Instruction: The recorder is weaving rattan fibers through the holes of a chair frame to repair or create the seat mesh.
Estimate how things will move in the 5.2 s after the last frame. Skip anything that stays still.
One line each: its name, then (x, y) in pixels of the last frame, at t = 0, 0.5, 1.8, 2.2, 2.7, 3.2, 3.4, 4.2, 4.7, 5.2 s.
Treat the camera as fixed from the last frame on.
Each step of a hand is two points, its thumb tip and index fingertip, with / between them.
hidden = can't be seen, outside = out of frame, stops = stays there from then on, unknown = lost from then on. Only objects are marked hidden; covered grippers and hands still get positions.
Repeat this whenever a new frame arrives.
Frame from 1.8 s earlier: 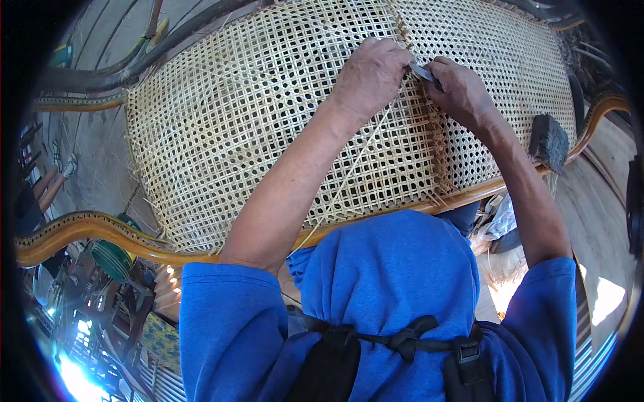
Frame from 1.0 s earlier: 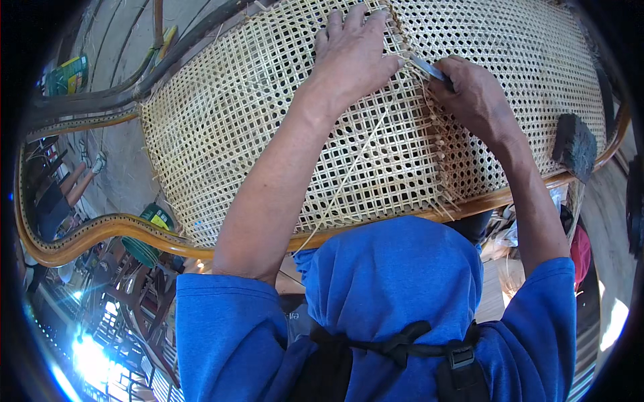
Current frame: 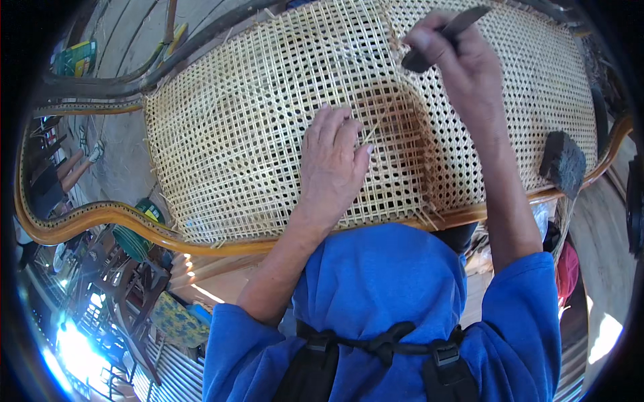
black-handled knife: (446, 36) (476, 87) (486, 99) (496, 202) (490, 245) (464, 242) (463, 248) hidden hidden hidden
long rattan strand: (374, 129) (413, 90) (420, 80) (405, 76) (350, 151) (326, 192) (317, 201) (345, 170) (412, 81) (411, 71)
left hand: (365, 150)/(356, 127) (411, 93)/(410, 82) (419, 72)/(417, 66) (411, 68)/(409, 70) (386, 73)/(385, 70) (394, 77)/(392, 75) (392, 74)/(389, 69) (398, 83)/(398, 73) stops
right hand: (414, 38)/(414, 32) (453, 88)/(458, 94) (474, 91)/(476, 104) (491, 196)/(488, 191) (490, 236)/(487, 233) (460, 245)/(460, 241) (459, 247)/(460, 243) (419, 90)/(422, 87) (421, 78)/(420, 72) (424, 86)/(413, 72)

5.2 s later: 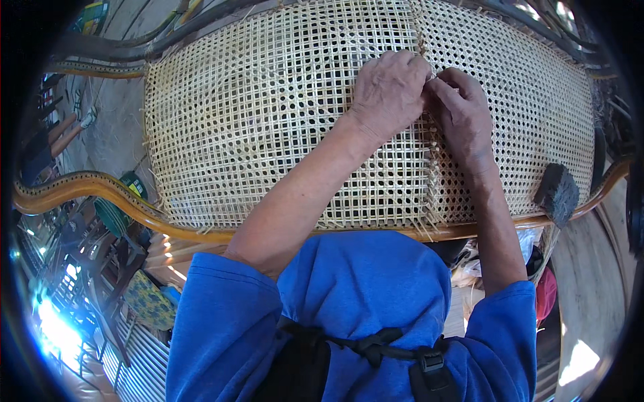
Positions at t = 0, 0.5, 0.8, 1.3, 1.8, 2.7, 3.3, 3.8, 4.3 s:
long rattan strand: (431, 78) (435, 84) (432, 87) (437, 85) (415, 88) (408, 118) (396, 123) (387, 132) (372, 139)
left hand: (419, 87)/(419, 75) (425, 87)/(423, 79) (420, 79)/(417, 74) (426, 86)/(421, 78) (398, 83)/(387, 83) (391, 136)/(368, 142) (373, 149)/(353, 159) (361, 165)/(336, 176) (355, 168)/(330, 176)
right hand: (441, 96)/(433, 80) (443, 91)/(441, 75) (445, 93)/(439, 80) (441, 85)/(439, 78) (433, 89)/(433, 80) (435, 87)/(433, 78) (434, 92)/(432, 79) (441, 85)/(439, 77) (420, 73)/(432, 72)

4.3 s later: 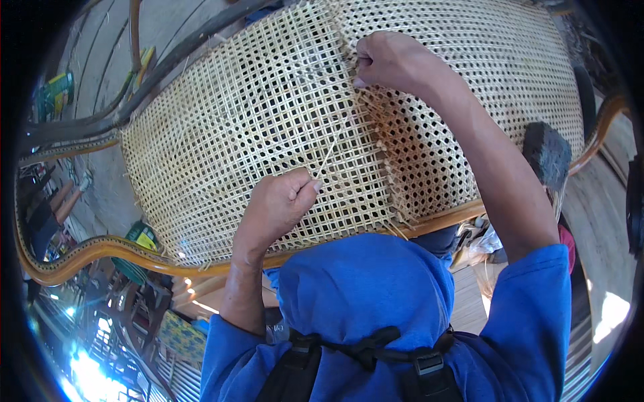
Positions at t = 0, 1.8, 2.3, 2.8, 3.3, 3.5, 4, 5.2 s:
thin metal awl: hidden hidden (477, 248) (474, 106) (406, 73) (407, 76) (437, 69) (409, 42)
long rattan strand: (330, 151) (288, 198) (300, 212) (331, 145) (355, 97) (351, 98) hidden (355, 131)
left hand: (317, 184)/(297, 197) (300, 161)/(282, 158) (446, 258)/(451, 241) (385, 124)/(365, 101) (357, 95)/(344, 99) (350, 97)/(341, 100) (352, 97)/(341, 94) (352, 160)/(334, 185)
right hand: (359, 72)/(372, 66) (414, 265)/(413, 263) (495, 251)/(504, 244) (566, 94)/(540, 77) (484, 28)/(451, 33) (484, 33)/(452, 35) (399, 22)/(381, 55) (364, 12)/(357, 46)

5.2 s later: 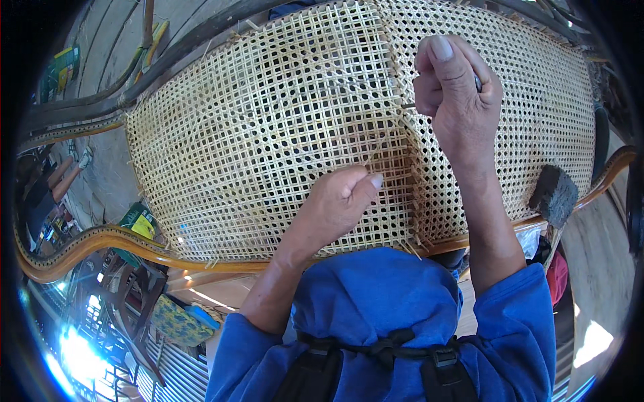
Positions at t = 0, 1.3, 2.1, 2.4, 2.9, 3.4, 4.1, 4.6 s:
thin metal awl: (476, 83) (462, 76) (437, 122) (419, 115) (515, 142) (534, 203) (549, 195) (526, 175)
long rattan strand: (382, 146) hidden hidden hidden hidden (333, 203) (321, 203) (328, 190)
left hand: (380, 180)/(358, 203) (387, 112)/(359, 63) (391, 109)/(361, 59) (386, 118)/(362, 68) (390, 108)/(385, 71) (405, 114)/(398, 104) (390, 107)/(381, 103) (398, 102)/(373, 99)
right hand: (436, 36)/(416, 71) (408, 60)/(389, 72) (579, 83)/(537, 105) (367, 95)/(373, 99) (551, 62)/(527, 67) (507, 169)/(498, 173) (530, 168)/(518, 156) (582, 159)/(561, 143)

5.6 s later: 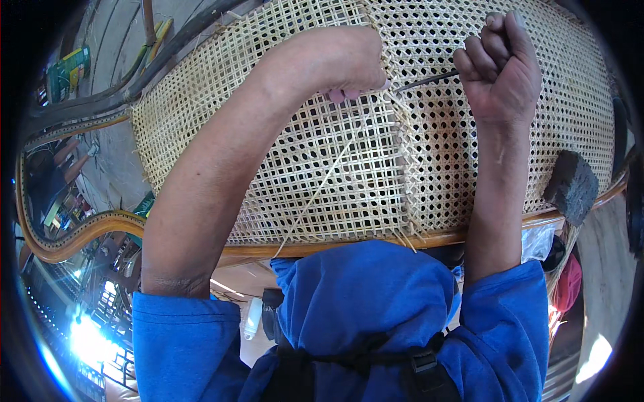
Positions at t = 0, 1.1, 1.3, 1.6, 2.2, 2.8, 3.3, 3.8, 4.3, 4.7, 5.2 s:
thin metal awl: (443, 76) (455, 52) (442, 60) (440, 68) (425, 59) (447, 96) (521, 187) hidden hidden hidden hidden
long rattan strand: (327, 176) (329, 185) (334, 181) (383, 103) (385, 99) (387, 95) (354, 114) (344, 150) (316, 145) (287, 153) (268, 117)
left hand: (383, 81)/(352, 87) (381, 81)/(365, 90) (390, 78)/(361, 70) (375, 127)/(377, 105) (370, 120)/(383, 91) (360, 113)/(373, 92) (338, 124)/(336, 113) (321, 183)/(315, 190) (284, 200)/(287, 201) (241, 245)/(244, 247) (204, 219)/(209, 203)

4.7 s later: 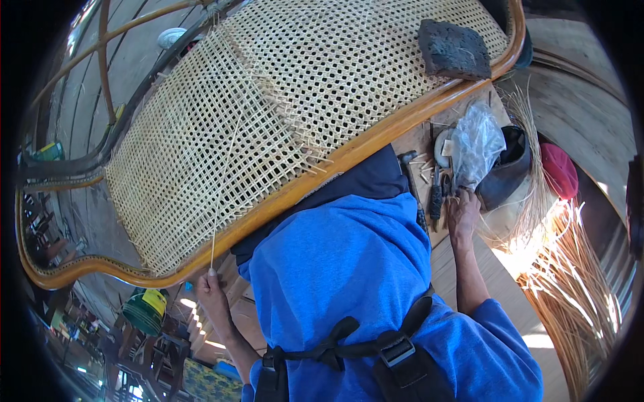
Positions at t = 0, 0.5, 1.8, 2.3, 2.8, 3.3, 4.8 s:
black-handled knife: (436, 197) (436, 197) hidden hidden hidden hidden (448, 186)
long rattan strand: (225, 176) (209, 161) (231, 187) (226, 195) (210, 182) stops
metal snips: (448, 187) (450, 197) (418, 154) (244, 236) (367, 150) (438, 187) hidden
short rattan offcut: hidden hidden hidden hidden (250, 226) (406, 173) hidden
left hand: (210, 270)/(215, 274) (177, 258)/(180, 248) (223, 250)/(227, 254) (222, 253)/(227, 260) (247, 242)/(252, 236) (392, 173)/(398, 142) (408, 194)/(401, 181)
right hand: (455, 197)/(460, 189) (445, 209)/(446, 209) (405, 177)/(396, 161) (237, 254)/(268, 234) (351, 175)/(370, 167) (427, 205)/(424, 195) (447, 192)/(447, 183)

